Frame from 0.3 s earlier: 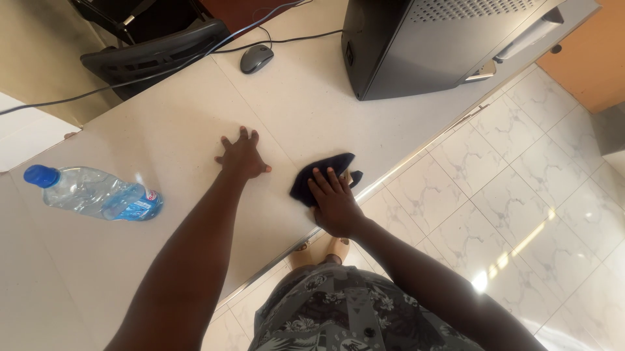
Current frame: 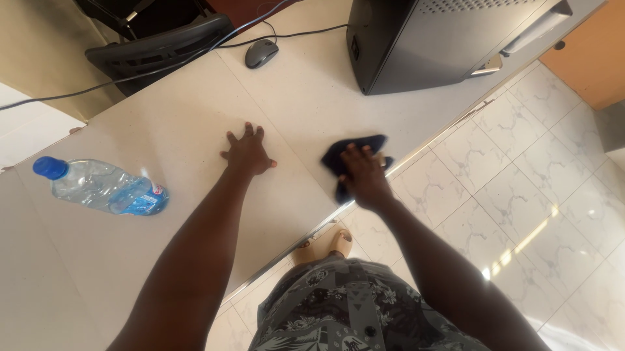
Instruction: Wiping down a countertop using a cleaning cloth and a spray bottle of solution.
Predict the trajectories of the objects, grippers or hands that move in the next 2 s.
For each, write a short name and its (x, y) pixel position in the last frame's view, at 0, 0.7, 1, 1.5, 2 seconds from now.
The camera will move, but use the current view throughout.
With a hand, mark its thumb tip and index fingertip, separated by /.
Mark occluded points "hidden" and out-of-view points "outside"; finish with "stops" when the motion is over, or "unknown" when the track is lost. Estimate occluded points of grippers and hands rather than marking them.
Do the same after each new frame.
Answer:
dark cleaning cloth: (353, 163) (358, 158) (383, 143) (385, 157) (397, 146)
clear plastic bottle with blue cap: (103, 187) (103, 187) (103, 187) (70, 207) (154, 124)
left hand: (275, 167)/(258, 127) (273, 170)/(258, 131) (237, 172)/(217, 159) (134, 211)/(57, 233) (200, 145)/(152, 144)
right hand: (340, 180)/(344, 154) (340, 171)/(350, 146) (363, 153)/(379, 131) (363, 167)/(383, 146) (376, 155)/(395, 138)

